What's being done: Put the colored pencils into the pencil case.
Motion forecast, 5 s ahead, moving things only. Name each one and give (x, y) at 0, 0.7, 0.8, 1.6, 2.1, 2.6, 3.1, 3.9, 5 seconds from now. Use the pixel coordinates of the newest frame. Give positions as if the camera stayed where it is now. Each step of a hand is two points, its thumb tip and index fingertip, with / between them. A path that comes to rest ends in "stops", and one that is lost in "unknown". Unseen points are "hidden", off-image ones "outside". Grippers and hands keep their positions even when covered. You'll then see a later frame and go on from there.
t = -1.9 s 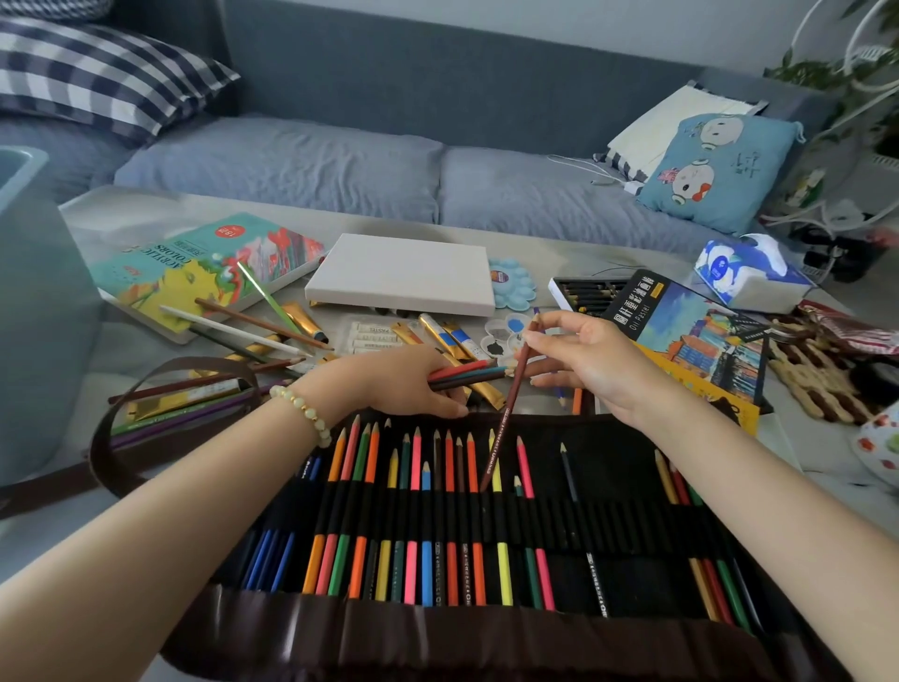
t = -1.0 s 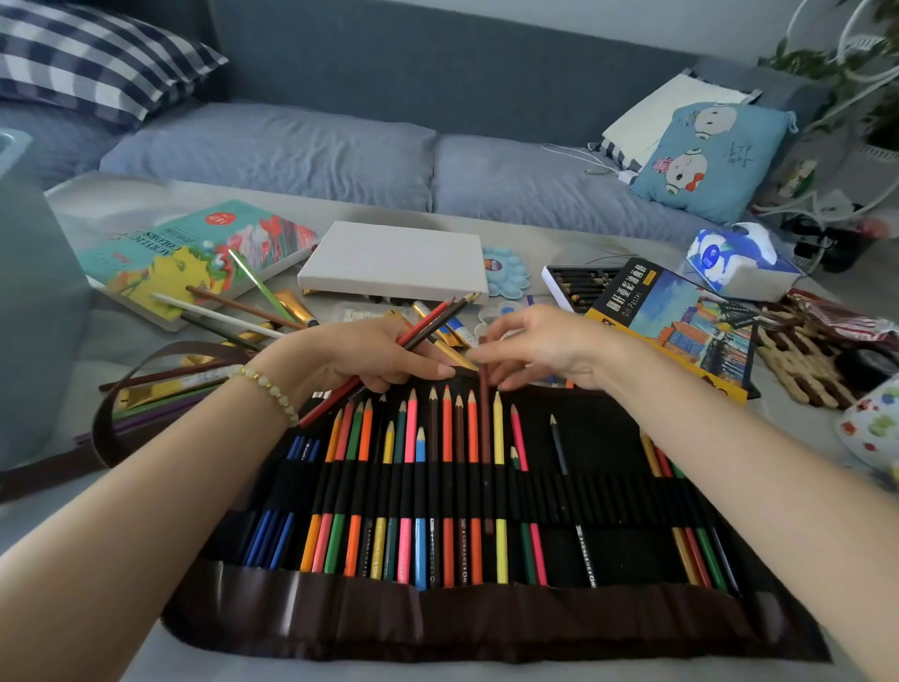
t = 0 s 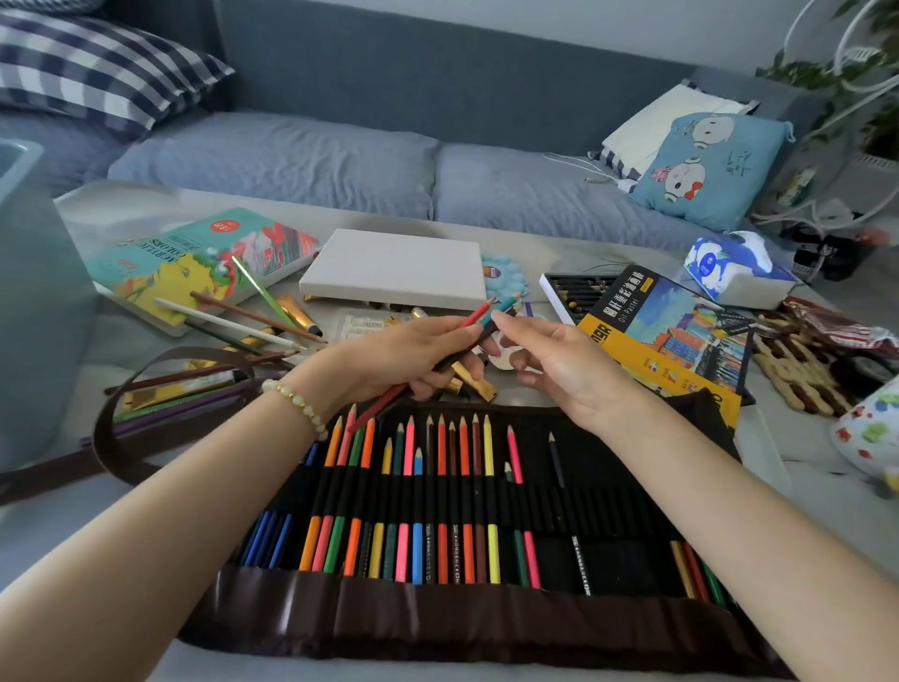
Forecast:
black-brown colored pencil: (438, 368) (537, 399) (538, 400) (524, 412) (511, 430) (510, 492) (510, 513) (506, 504) (506, 504)
teal colored pencil: (442, 352) (465, 381) (466, 378) (453, 363) (439, 364) (433, 376) (428, 378) (590, 413) (544, 454)
red colored pencil: (421, 366) (455, 374) (452, 371) (428, 368) (415, 370) (416, 379) (411, 380) (467, 379) (437, 382)
left hand: (482, 325)/(497, 353) (504, 396)/(476, 405) (502, 395)/(474, 395) (502, 386)/(504, 381) (496, 380)/(486, 370) (489, 385)/(477, 372) (487, 377)/(474, 378) (526, 384)/(506, 409) (516, 385)/(517, 392)
right hand: (490, 317)/(484, 328) (567, 339)/(555, 334) (564, 340)/(554, 335) (529, 345)/(528, 343) (494, 343)/(490, 348) (492, 396)/(501, 398) (487, 416)/(490, 422) (615, 327)/(601, 327) (522, 344)/(522, 351)

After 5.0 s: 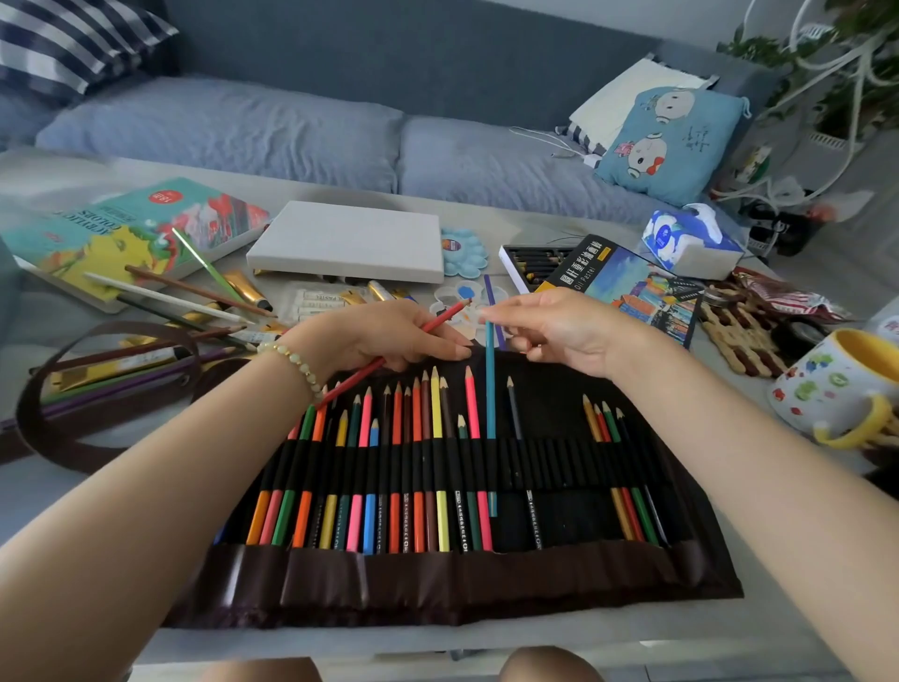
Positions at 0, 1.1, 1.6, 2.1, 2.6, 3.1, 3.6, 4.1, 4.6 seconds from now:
teal colored pencil: (492, 418) (493, 467) stops
red colored pencil: (393, 354) (564, 350) (528, 364) (503, 442) (505, 469) stops
indigo colored pencil: (496, 312) (496, 312) (496, 312) (496, 312) (496, 312) (496, 325) (479, 266) (456, 258) (443, 227)
orange colored pencil: (525, 348) (525, 348) (525, 348) (525, 348) (525, 348) (525, 348) (525, 348) (525, 337) (525, 317)
oil pastel box: (611, 291) (611, 291) (611, 291) (611, 291) (610, 285) (622, 290) (641, 304) (646, 302) (650, 301)
left hand: (468, 354)/(470, 360) (495, 372)/(479, 391) (499, 356)/(493, 374) (482, 355)/(482, 375) (481, 310)/(494, 302) (487, 325)/(500, 324) (492, 275)/(499, 262) (472, 269)/(478, 257) (444, 213)/(452, 211)
right hand: (473, 312)/(474, 319) (601, 261)/(588, 266) (551, 274)/(542, 280) (471, 335)/(479, 342) (533, 282)/(522, 295) (530, 297)/(537, 318) (527, 328)/(533, 333) (503, 331)/(546, 311) (517, 316)/(542, 311)

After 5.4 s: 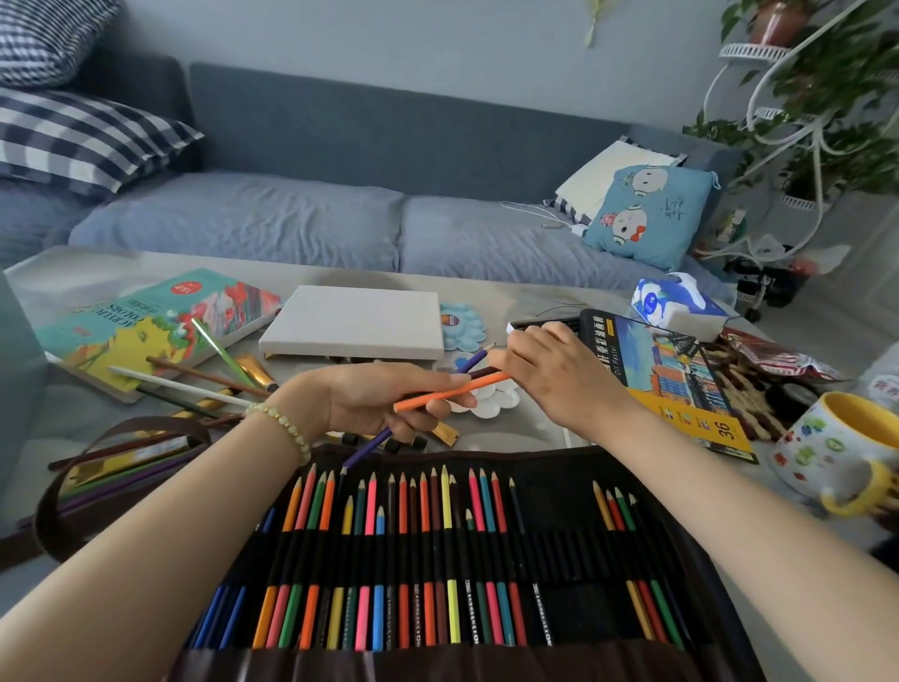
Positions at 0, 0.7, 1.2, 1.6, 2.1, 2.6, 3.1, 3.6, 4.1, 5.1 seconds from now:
indigo colored pencil: (414, 408) (470, 406) (470, 429) (432, 422) (421, 425) (419, 428) (475, 435) (461, 432) (446, 430) (443, 432)
orange colored pencil: (454, 392) (497, 385) (564, 443) (542, 439) (516, 463) (522, 539) (521, 548) stops
dark brown colored pencil: (457, 382) (489, 372) (478, 424) (453, 403) (445, 403) (440, 408) (538, 400) (560, 451) (545, 465) (545, 552)
left hand: (468, 377)/(474, 410) (514, 366)/(525, 389) (502, 443)/(469, 450) (501, 427)/(502, 422) (500, 424)/(479, 401) (494, 424)/(475, 415) (514, 373)/(526, 411) (509, 454)/(499, 453) (511, 438)/(512, 433) (510, 434)/(506, 435)
right hand: (526, 366)/(493, 350) (525, 334)/(510, 337) (586, 389)/(581, 384) (551, 380)/(550, 377) (495, 379)/(489, 383) (500, 440)/(508, 456) (586, 340)/(573, 344) (584, 374)/(576, 370) (527, 394)/(532, 392) (493, 389)/(493, 391)

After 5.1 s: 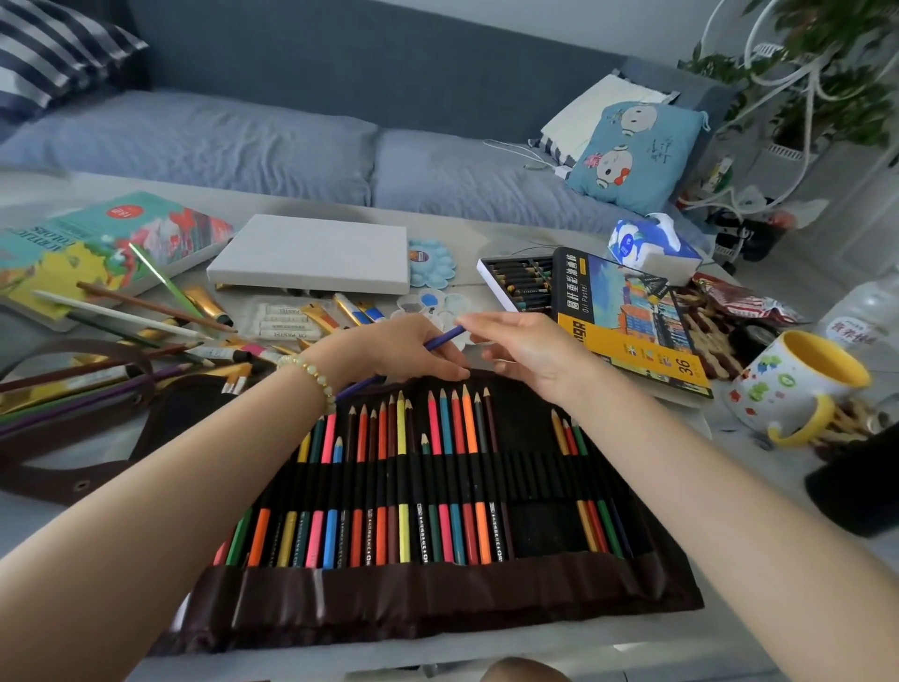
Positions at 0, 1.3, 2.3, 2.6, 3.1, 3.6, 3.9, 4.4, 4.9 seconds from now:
indigo colored pencil: (400, 363) (511, 422) (511, 475) stops
dark green colored pencil: (129, 336) (129, 336) hidden hidden hidden (107, 304) (113, 330) (163, 335) (112, 204)
light green colored pencil: (63, 401) hidden hidden hidden hidden hidden hidden hidden outside
bunch of white, purple and brown pencils: (124, 315) (124, 315) (124, 315) (124, 315) (126, 321) (97, 321) (103, 347) (152, 348) (108, 238)
left hand: (472, 368)/(469, 370) (491, 377)/(494, 382) (269, 285)/(272, 287) (131, 297)/(146, 286) (109, 317)/(154, 299) (134, 324)/(122, 323) (140, 377)/(139, 348) (144, 351)/(165, 341) (162, 248)/(128, 272)
right hand: (455, 320)/(455, 324) (482, 338)/(496, 348) (439, 315)/(438, 318) (289, 282)/(295, 284) (204, 278)/(208, 285) (242, 284)/(241, 289) (233, 293)/(228, 303) (277, 294)/(267, 302) (341, 274)/(329, 285)

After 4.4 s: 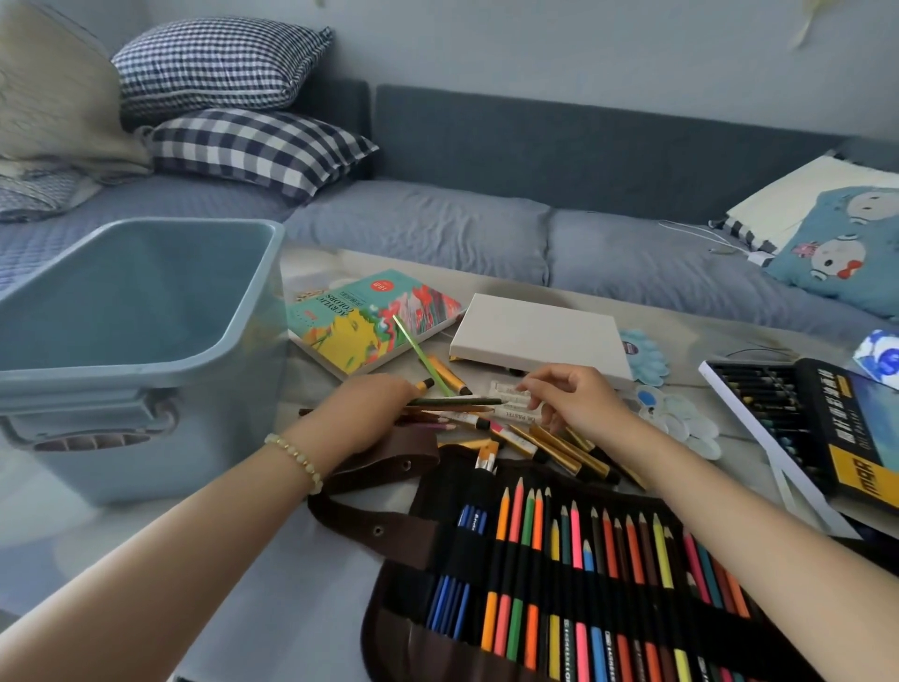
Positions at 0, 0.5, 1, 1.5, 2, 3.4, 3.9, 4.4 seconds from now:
dark green colored pencil: (428, 402) (447, 303) (522, 278) (590, 268) (629, 290) outside (882, 562) (835, 612)
light green colored pencil: hidden (367, 390) (533, 378) (608, 359) (640, 326) (691, 479) (705, 478) (692, 471)
bunch of white, purple and brown pencils: (414, 411) (432, 327) (550, 294) (601, 277) (634, 328) (699, 468) (719, 473) (713, 462)
left hand: (405, 411)/(417, 403) (454, 334)/(430, 353) (565, 287)/(579, 335) (611, 288)/(616, 325) (648, 325)/(645, 337) (736, 506)/(691, 487) (748, 510)/(714, 501) (755, 496)/(734, 491)
right hand: (525, 380)/(515, 386) (588, 370)/(574, 378) (662, 339)/(634, 352) (629, 402)/(571, 394) (626, 392)/(586, 380) outside (867, 472)/(851, 464) (766, 485)/(763, 475)

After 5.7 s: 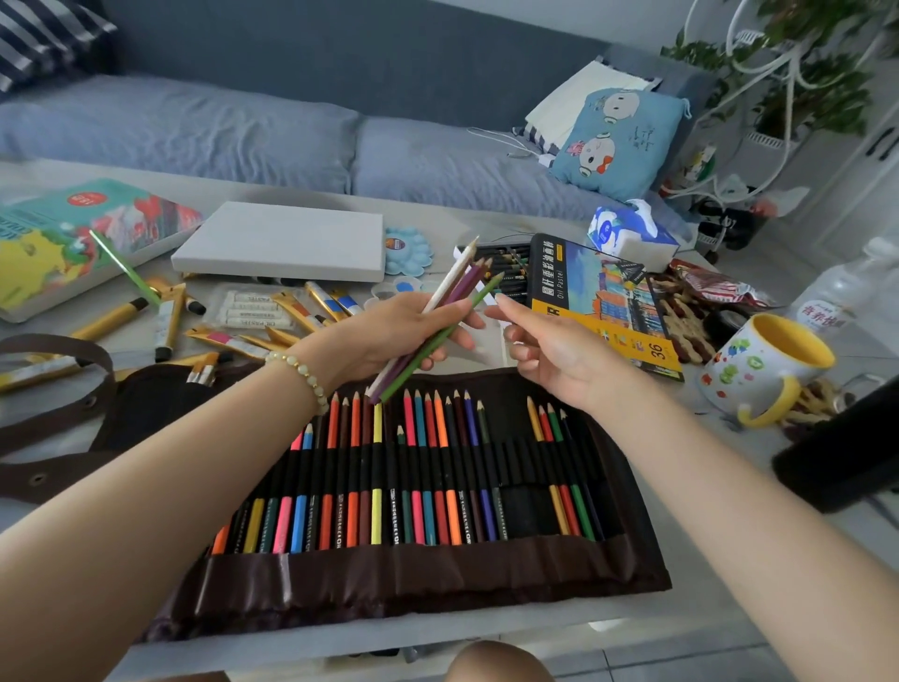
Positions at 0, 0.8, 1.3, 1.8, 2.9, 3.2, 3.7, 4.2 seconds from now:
light green colored pencil: (441, 337) (531, 357) (519, 357) (503, 422) (505, 460) stops
reddish-brown colored pencil: hidden hidden hidden hidden (453, 349) (506, 343) (539, 362) (512, 380)
bunch of white, purple and brown pencils: (426, 321) (438, 347) (428, 336) (424, 338) (445, 337) (436, 326) (437, 352) (439, 344)
left hand: (472, 299)/(480, 328) (486, 369)/(451, 373) (484, 349)/(461, 355) (482, 349)/(467, 353) (496, 317)/(512, 341) (472, 303)/(482, 331) (494, 366)/(473, 371) (495, 357)/(478, 362)
right hand: (494, 300)/(482, 314) (552, 299)/(545, 298) (524, 296)/(521, 298) (478, 339)/(477, 335) (504, 297)/(501, 305) (551, 284)/(542, 293) (564, 292)/(550, 293) (497, 320)/(495, 323)

